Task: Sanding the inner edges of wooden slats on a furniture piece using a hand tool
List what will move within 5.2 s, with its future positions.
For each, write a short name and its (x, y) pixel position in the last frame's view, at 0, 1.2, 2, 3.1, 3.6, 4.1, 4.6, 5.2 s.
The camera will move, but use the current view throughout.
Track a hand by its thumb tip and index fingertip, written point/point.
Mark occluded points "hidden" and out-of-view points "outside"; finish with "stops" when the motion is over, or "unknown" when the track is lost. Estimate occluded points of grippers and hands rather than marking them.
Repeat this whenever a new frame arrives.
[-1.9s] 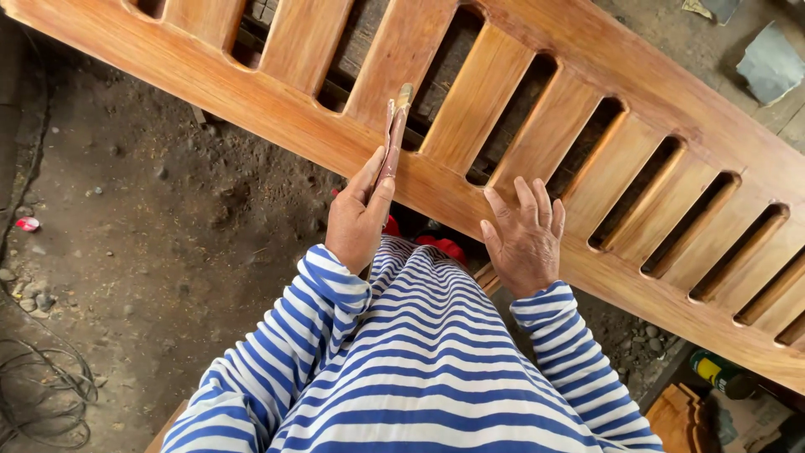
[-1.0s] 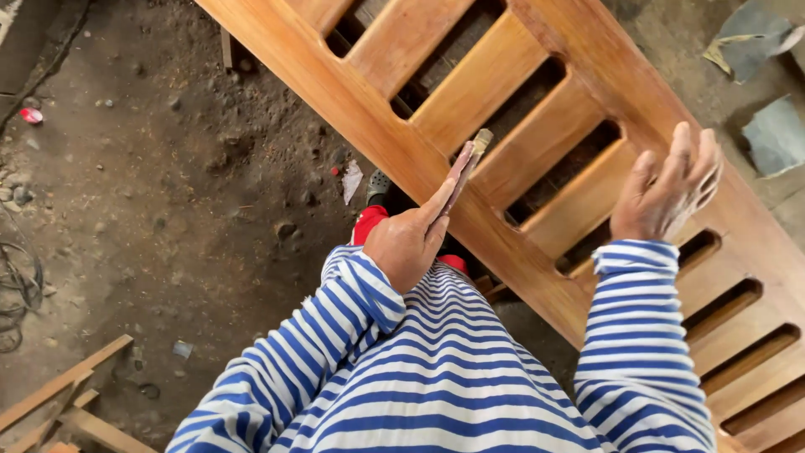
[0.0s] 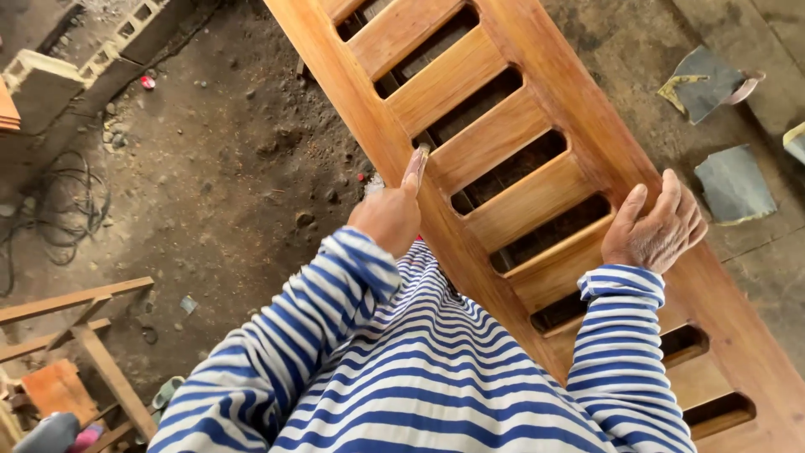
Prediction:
sandpaper-wrapped flat stick: (416, 167) (422, 154) (427, 148) (428, 155) (421, 207) (311, 169) (311, 126) (299, 97)
left hand: (405, 201)/(417, 149) (420, 165)/(425, 140) (419, 167)/(421, 149) (419, 177)/(432, 145) (405, 222)/(425, 202) (307, 196)/(300, 158) (304, 151)/(310, 133) (293, 114)/(303, 105)
right hand: (641, 188)/(666, 173) (659, 193)/(683, 179) (658, 196)/(683, 181) (660, 195)/(682, 180) (656, 196)/(682, 181) (640, 200)/(678, 181) (518, 153)/(565, 115) (403, 233)/(390, 255)

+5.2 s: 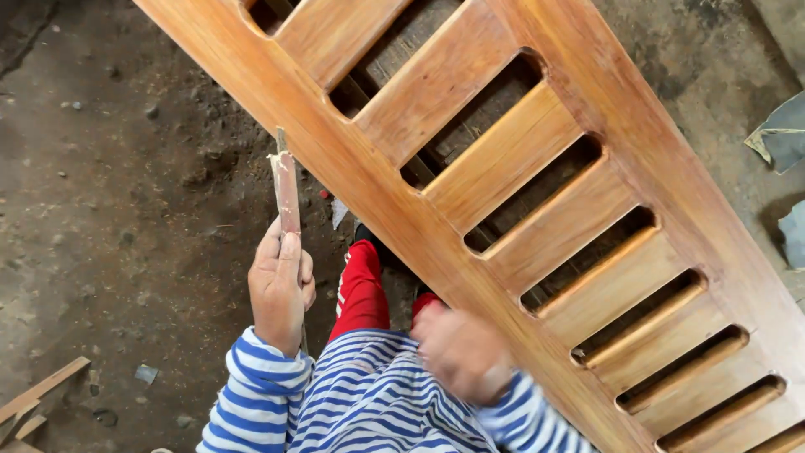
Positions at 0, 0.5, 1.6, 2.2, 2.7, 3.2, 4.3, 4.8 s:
sandpaper-wrapped flat stick: (288, 204) (288, 196) (282, 183) (291, 167) (428, 170) (456, 237) (477, 236) (485, 239)
left hand: (289, 236)/(293, 208) (291, 230)/(285, 200) (288, 212)/(278, 185) (284, 211)/(282, 173) (393, 201)/(409, 157) (416, 255)/(447, 228) (479, 243)/(469, 231) (472, 250)/(471, 220)
right hand: (468, 354)/(448, 371) (421, 377)/(408, 352) (478, 275)/(487, 253) (452, 268)/(474, 236) (440, 261)/(475, 233) (528, 336)/(542, 315) (613, 343)/(667, 354) (615, 344)/(667, 355)

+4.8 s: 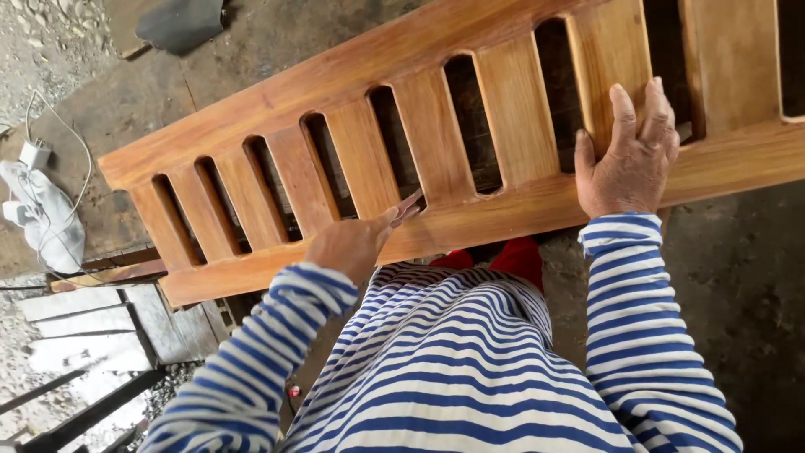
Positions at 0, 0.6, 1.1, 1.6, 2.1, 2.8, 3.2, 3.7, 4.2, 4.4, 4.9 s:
sandpaper-wrapped flat stick: (404, 209) (390, 217) (401, 210) (402, 204) (403, 202) (332, 211) (402, 200) (313, 165) (352, 165) (395, 172) (463, 211)
left hand: (392, 227)/(393, 208) (352, 237)/(395, 201) (369, 235)/(393, 201) (371, 222)/(406, 189) (369, 219)/(395, 197) (391, 209)/(397, 223) (375, 205)/(381, 210) (297, 173)/(333, 167) (344, 179)/(384, 169) (385, 199)/(424, 198) (443, 238)/(466, 250)
right hand: (584, 133)/(615, 90) (585, 129)/(613, 88) (582, 130)/(610, 90) (582, 128)/(612, 88) (582, 129)/(610, 91) (582, 129)/(614, 90) (585, 130)/(620, 92) (476, 215)/(472, 209) (402, 294)/(404, 319) (411, 285)/(406, 311) (476, 252)/(477, 207)

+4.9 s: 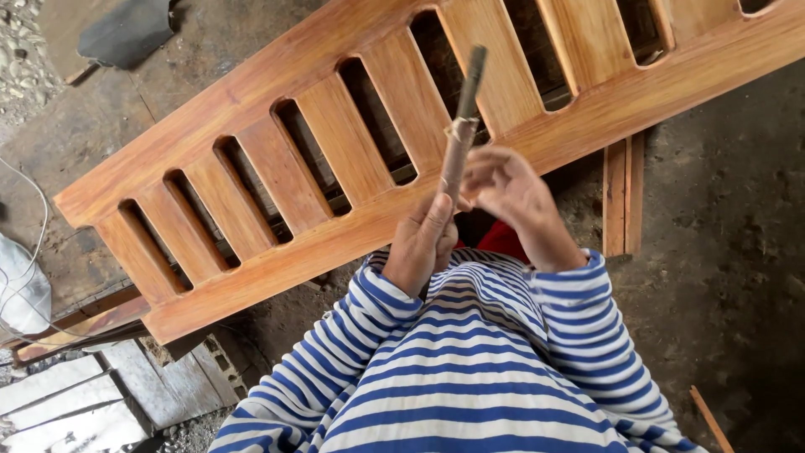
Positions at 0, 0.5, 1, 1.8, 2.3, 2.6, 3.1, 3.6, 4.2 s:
sandpaper-wrapped flat stick: (455, 161) (475, 179) (426, 192) (363, 183) (382, 163) (394, 164) (399, 161) (395, 171) (401, 173)
left hand: (441, 192)/(466, 203) (455, 207)/(476, 207) (394, 227)/(404, 189) (320, 213)/(374, 164) (339, 175)/(397, 148) (358, 177)/(380, 169) (373, 179)/(381, 174) (383, 178)/(384, 187) (394, 194)/(399, 175)
right hand: (479, 195)/(470, 152) (494, 148)/(471, 144) (447, 163)/(420, 168) (547, 76)/(531, 61) (550, 75)/(535, 57) (550, 75)/(536, 59) (551, 79)/(536, 64) stops

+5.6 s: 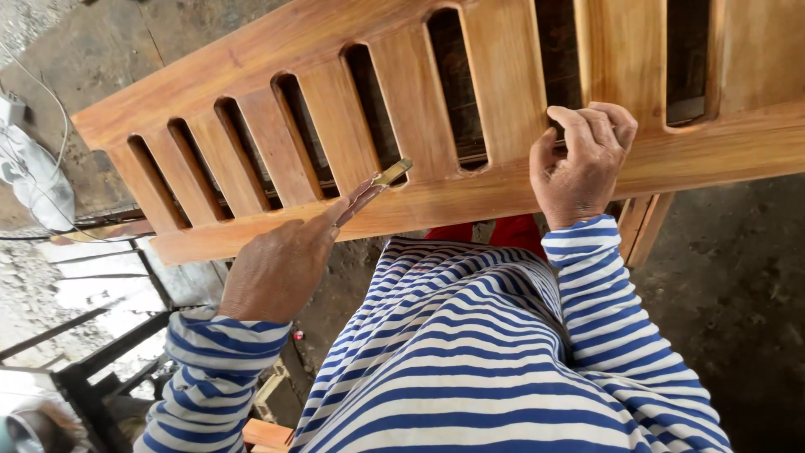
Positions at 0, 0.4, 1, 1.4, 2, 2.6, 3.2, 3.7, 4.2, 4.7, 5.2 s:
sandpaper-wrapped flat stick: (358, 199) (359, 193) (299, 211) (290, 218) (298, 210) (376, 187) (432, 118) (406, 192) (402, 186) (377, 185) (394, 173)
left hand: (335, 237)/(343, 210) (345, 236)/(348, 196) (299, 251)/(289, 218) (293, 254)/(281, 224) (296, 245)/(292, 214) (386, 237)/(349, 204) (429, 248)/(369, 230) (393, 256)/(342, 246) (371, 258)/(331, 241) (372, 255)/(343, 232) (366, 257)/(338, 235)
right hand: (553, 132)/(550, 114) (482, 179)/(465, 154) (413, 206)/(399, 181) (412, 202)/(402, 177) (403, 167)/(396, 142) (362, 209)/(370, 197) (453, 146)/(447, 126) (414, 205)/(392, 173) (414, 191)/(400, 174) (380, 197)/(380, 173) (403, 181)/(407, 167)

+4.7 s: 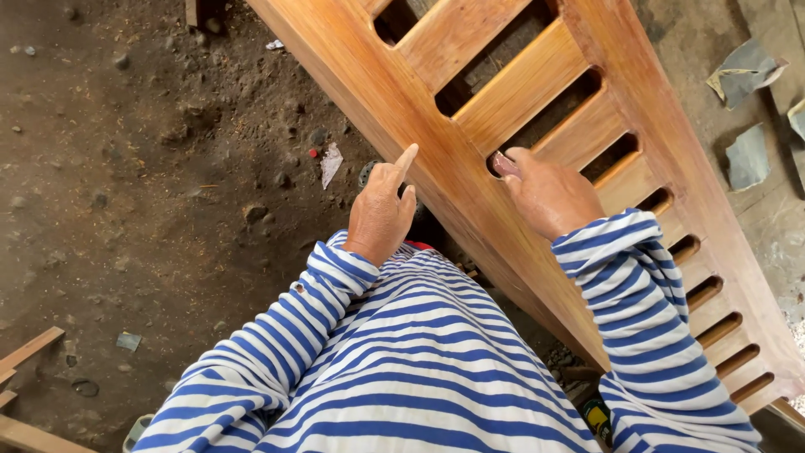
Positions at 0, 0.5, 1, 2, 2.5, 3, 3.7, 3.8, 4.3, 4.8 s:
left hand: (409, 189)/(414, 146) (402, 184)/(408, 141) (428, 175)/(394, 117) (435, 169)/(402, 111) (436, 170)/(403, 111) stops
right hand: (508, 181)/(507, 159) (512, 184)/(517, 178) (505, 185)/(502, 182) (511, 174)/(512, 169) (509, 182)/(510, 170) (507, 192)/(507, 180) (513, 193)/(516, 182) (510, 181)/(512, 176) (509, 188)/(512, 182) (509, 192)/(510, 186)

